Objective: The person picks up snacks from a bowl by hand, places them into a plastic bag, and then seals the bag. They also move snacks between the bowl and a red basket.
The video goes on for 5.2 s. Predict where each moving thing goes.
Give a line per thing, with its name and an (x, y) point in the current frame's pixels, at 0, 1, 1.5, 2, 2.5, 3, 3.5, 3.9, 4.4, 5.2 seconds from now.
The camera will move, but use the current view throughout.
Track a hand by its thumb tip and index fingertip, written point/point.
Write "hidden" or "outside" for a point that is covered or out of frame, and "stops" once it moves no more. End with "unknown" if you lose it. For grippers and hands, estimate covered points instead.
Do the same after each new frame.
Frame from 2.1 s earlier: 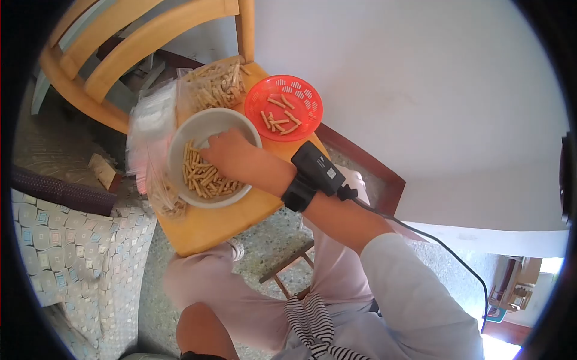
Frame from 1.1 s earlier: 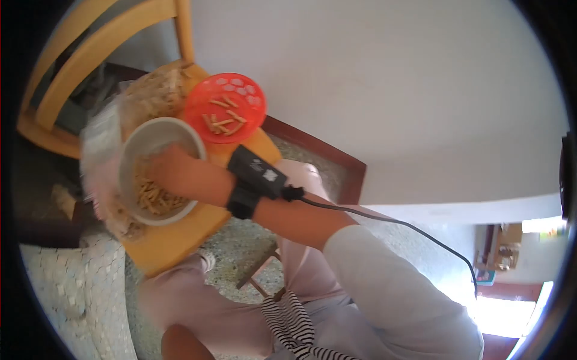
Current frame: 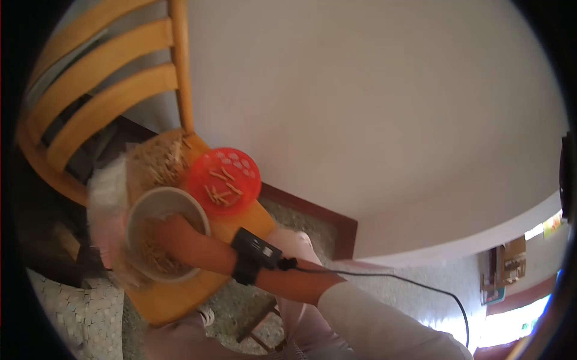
small clear zip bag partly filled with snacks: (126, 269) (126, 269) (126, 269) (126, 269) (126, 269) hidden hidden hidden (136, 279) (130, 280)
tan snack stick: hidden hidden hidden (131, 202) (120, 216) (121, 213) (118, 213) (121, 220) (132, 226) (120, 241)
right hand: (165, 242)/(155, 233) (169, 230)/(160, 224) (156, 225)/(151, 220) (137, 208)/(133, 199) (129, 222)/(120, 215) (128, 220)/(121, 208) (129, 216)/(124, 204) (127, 231)/(124, 222) (132, 232)/(136, 225) (127, 245)/(128, 236)

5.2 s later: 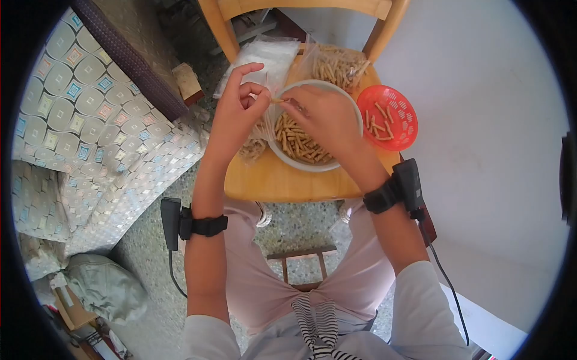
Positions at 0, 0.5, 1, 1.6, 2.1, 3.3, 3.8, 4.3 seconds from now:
tan snack stick: hidden hidden hidden (289, 91) (289, 90) (266, 96) (251, 117) hidden
left hand: (265, 96)/(258, 71) (256, 84)/(244, 70) (281, 94)/(270, 74) (291, 105)/(292, 85) (282, 95)/(285, 82) (258, 101)/(246, 68) (239, 89)/(229, 60) (240, 92)/(243, 81)
right hand: (284, 108)/(289, 103) (267, 120)/(261, 115) (311, 134)/(304, 125) (298, 99)/(298, 94) (300, 97)/(302, 88) (277, 109)/(278, 99) (264, 126)/(255, 113) (307, 139)/(304, 124)

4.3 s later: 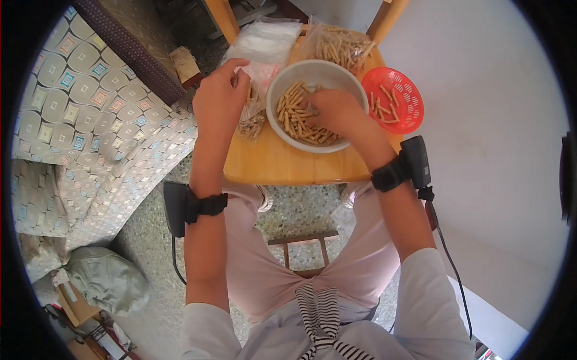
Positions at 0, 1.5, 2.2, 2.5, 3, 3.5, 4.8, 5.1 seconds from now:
small clear zip bag partly filled with snacks: (252, 117) (259, 127) (259, 127) (259, 127) (249, 118) stops
tan snack stick: hidden (294, 77) (282, 72) (278, 73) (250, 89) hidden hidden hidden
left hand: (241, 72)/(243, 61) (294, 84)/(293, 72) (276, 80)/(277, 64) (257, 72)/(244, 45) (244, 67)/(228, 40) (237, 57)/(231, 47) (282, 79)/(278, 71) (289, 83)/(284, 75)
right hand: (310, 120)/(307, 105) (296, 81)/(292, 71) (291, 79)/(286, 65) (286, 79)/(286, 67) (253, 98)/(250, 85) (302, 104)/(297, 87) (303, 77)/(302, 69) (292, 86)/(291, 79)

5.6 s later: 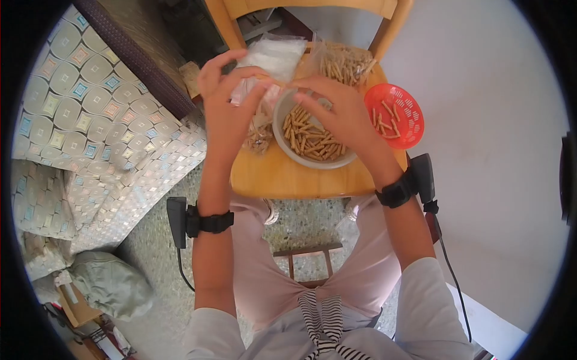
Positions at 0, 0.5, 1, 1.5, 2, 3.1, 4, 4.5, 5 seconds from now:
left hand: (267, 88)/(261, 79) (248, 102)/(245, 95) (263, 106)/(262, 94) (299, 133)/(298, 112) (308, 116)/(310, 101) (299, 100)/(295, 89) (307, 95)/(305, 85) (296, 89)/(299, 82) (251, 88)/(250, 82)
right hand: (298, 105)/(296, 91) (317, 142)/(313, 122) (324, 140)/(313, 124) (323, 119)/(317, 112) (315, 109)/(314, 101) (321, 95)/(320, 87) (316, 90)/(318, 80) (303, 108)/(309, 97) (308, 138)/(305, 130)

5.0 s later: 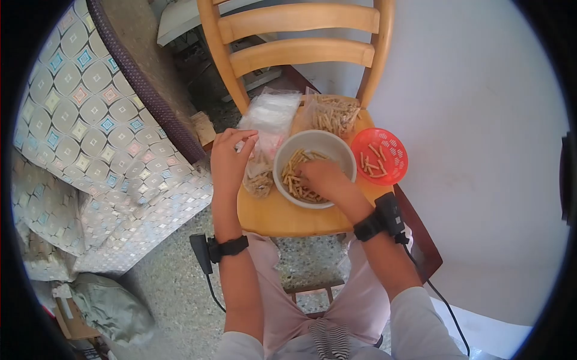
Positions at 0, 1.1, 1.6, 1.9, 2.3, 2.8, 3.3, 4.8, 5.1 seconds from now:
left hand: (254, 141)/(253, 135) (304, 146)/(299, 137) (298, 141)/(294, 134) (295, 140)/(291, 131) (298, 142)/(297, 134) (300, 144)/(296, 139) (254, 126)/(247, 122) (285, 144)/(282, 137) (292, 145)/(290, 135)
right hand: (304, 183)/(301, 175) (303, 144)/(301, 131) (305, 140)/(304, 130) (305, 136)/(306, 127) (304, 144)/(302, 137) (303, 146)/(300, 138) (300, 159)/(301, 148) (289, 145)/(293, 140) (296, 141)/(299, 118)

